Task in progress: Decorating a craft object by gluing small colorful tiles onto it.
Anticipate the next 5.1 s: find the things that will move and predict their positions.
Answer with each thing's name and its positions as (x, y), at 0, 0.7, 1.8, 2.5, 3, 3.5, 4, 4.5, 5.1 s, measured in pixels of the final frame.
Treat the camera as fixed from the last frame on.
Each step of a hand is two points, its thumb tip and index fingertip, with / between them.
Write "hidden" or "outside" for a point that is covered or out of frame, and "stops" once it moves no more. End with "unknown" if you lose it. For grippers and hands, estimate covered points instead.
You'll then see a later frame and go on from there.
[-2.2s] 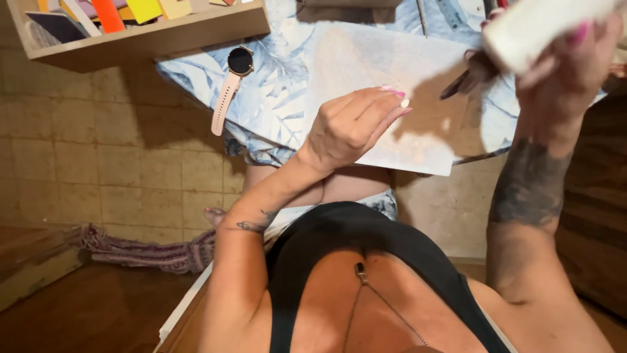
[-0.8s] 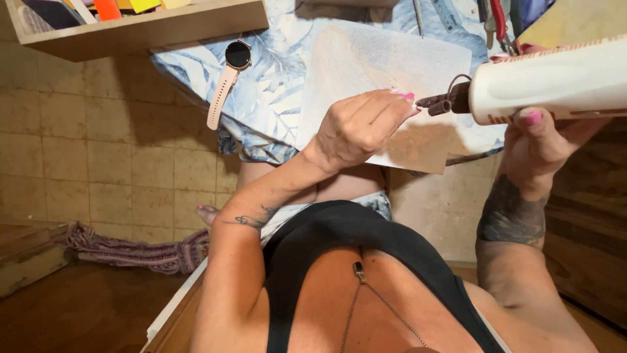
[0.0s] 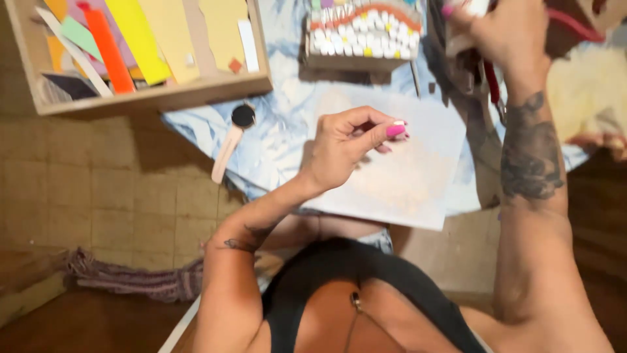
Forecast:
white glue bottle: (464, 22) outside stops
small white petal tile: (400, 124) (410, 56) (380, 22) (389, 26) (383, 23) stops
left hand: (395, 130)/(402, 128) (398, 61)/(404, 74) (381, 40)/(368, 19) (387, 36)/(372, 18) (385, 37)/(371, 21) (389, 39)/(370, 22) (385, 41)/(370, 20) (388, 41)/(370, 23) (391, 42)/(368, 20)
right hand: (452, 8)/(486, 5) (420, 61)/(414, 46) (384, 17)/(384, 11) (397, 27)/(398, 20) (392, 27)/(391, 19) stops

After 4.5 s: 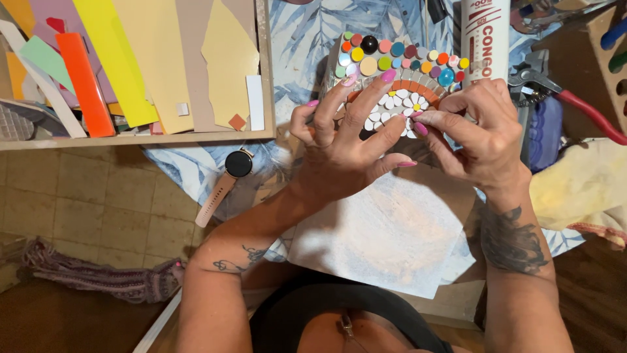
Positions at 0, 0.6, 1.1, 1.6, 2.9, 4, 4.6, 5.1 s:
thin wooden skewer: hidden hidden hidden hidden hidden (479, 51) outside (588, 105)
left hand: (418, 164)/(396, 123) (421, 163)/(396, 120) (421, 166)/(397, 118) (419, 167)/(397, 119) (419, 167)/(397, 119) (413, 171)/(397, 108) (435, 141)/(438, 111) (411, 140)/(414, 127)
right hand: (417, 121)/(418, 112) (420, 120)/(419, 112) (419, 121)/(420, 111) (419, 121)/(420, 109) (414, 123)/(417, 110) (477, 126)/(488, 135) (532, 111)/(527, 116) (435, 128)/(427, 133)

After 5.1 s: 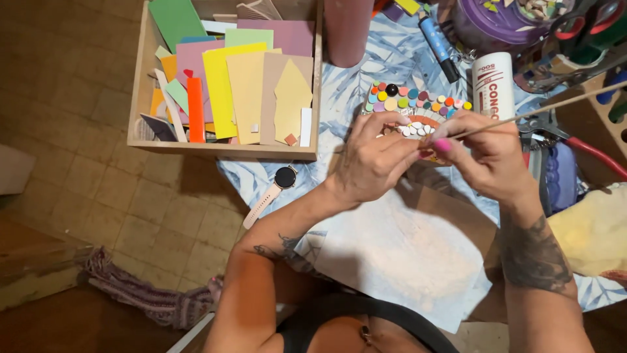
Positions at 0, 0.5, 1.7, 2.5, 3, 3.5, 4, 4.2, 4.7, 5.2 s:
thin wooden skewer: (534, 113) (524, 78) (518, 87) (523, 91) (515, 94) (513, 99) stops
left hand: (421, 151)/(424, 141) (388, 133)/(403, 118) (408, 143)/(415, 135) (407, 143)/(416, 137) (406, 143)/(416, 137) (408, 143)/(416, 135) (405, 145)/(414, 138) stops
right hand: (436, 137)/(432, 144) (469, 96)/(468, 97) (441, 115)/(439, 121) (460, 114)/(455, 116) (447, 120)/(451, 130) (444, 123)/(448, 136) (448, 123)/(450, 129) (446, 123)/(448, 129) (446, 124)/(447, 131) (445, 124)/(450, 135)

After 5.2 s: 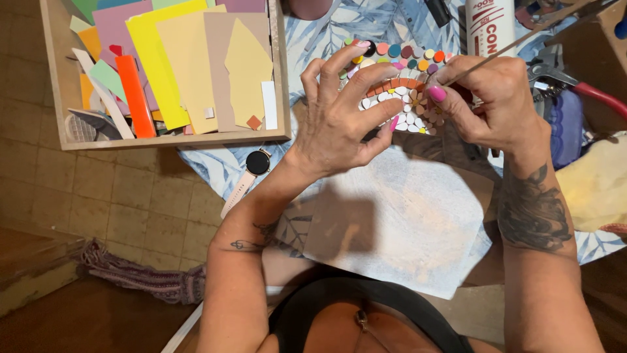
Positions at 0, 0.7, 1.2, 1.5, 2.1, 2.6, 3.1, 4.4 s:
right hand: (432, 84)/(438, 97) (433, 85)/(432, 94) (432, 85)/(433, 94) (432, 86)/(436, 95) (432, 78)/(431, 81) (433, 77)/(432, 80) (430, 78)/(429, 81) (443, 79)/(437, 95)

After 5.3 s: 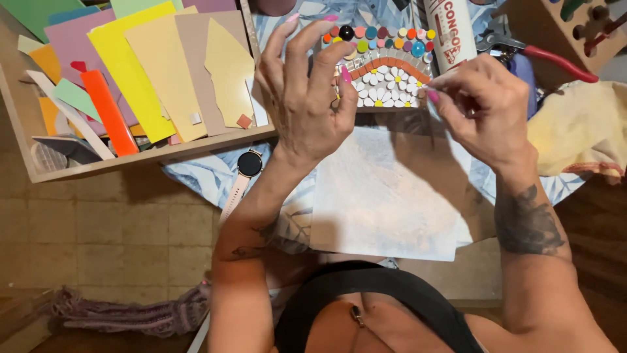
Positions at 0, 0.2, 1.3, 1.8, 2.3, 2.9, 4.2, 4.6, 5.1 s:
thin wooden skewer: (427, 83) (430, 134) stops
small white petal tile: hidden (400, 93) (393, 95) (393, 96) (441, 150) (411, 219) hidden (396, 229) hidden
left hand: (339, 77)/(350, 45) (334, 78)/(348, 44) (334, 74)/(348, 41) (336, 74)/(345, 39) (409, 168)/(417, 147) (406, 238)/(413, 222) (378, 270)/(377, 234) (390, 247)/(391, 224) (389, 252)/(395, 231)
right hand: (430, 90)/(434, 86) (404, 97)/(402, 86) (396, 94)/(399, 88) (395, 95)/(400, 94) (445, 147)/(458, 145) (404, 219)/(434, 190) (427, 230)/(430, 228) (400, 226)/(400, 241) (407, 225)/(415, 225)

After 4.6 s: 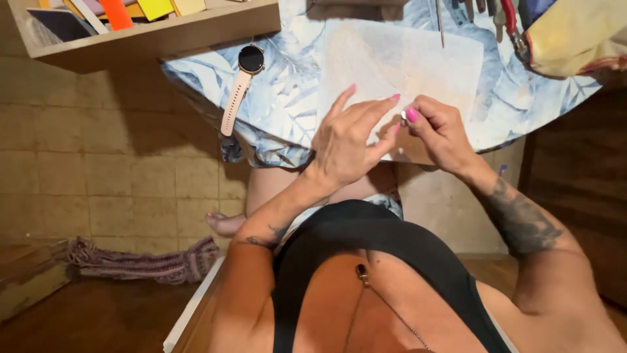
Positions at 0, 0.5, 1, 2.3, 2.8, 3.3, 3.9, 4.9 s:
left hand: (397, 128)/(398, 99) (396, 138)/(402, 112) (380, 159)/(382, 128) (405, 123)/(408, 115) (386, 145)/(382, 119) (382, 150)/(382, 119) (406, 127)/(408, 106) (402, 121)/(405, 105)
right hand: (407, 111)/(407, 130) (415, 120)/(422, 121) (342, 42)/(359, 53) (422, 107)/(416, 123) (420, 118)/(429, 122) (449, 121)/(450, 124) (413, 107)/(414, 135) (414, 106)/(404, 124)

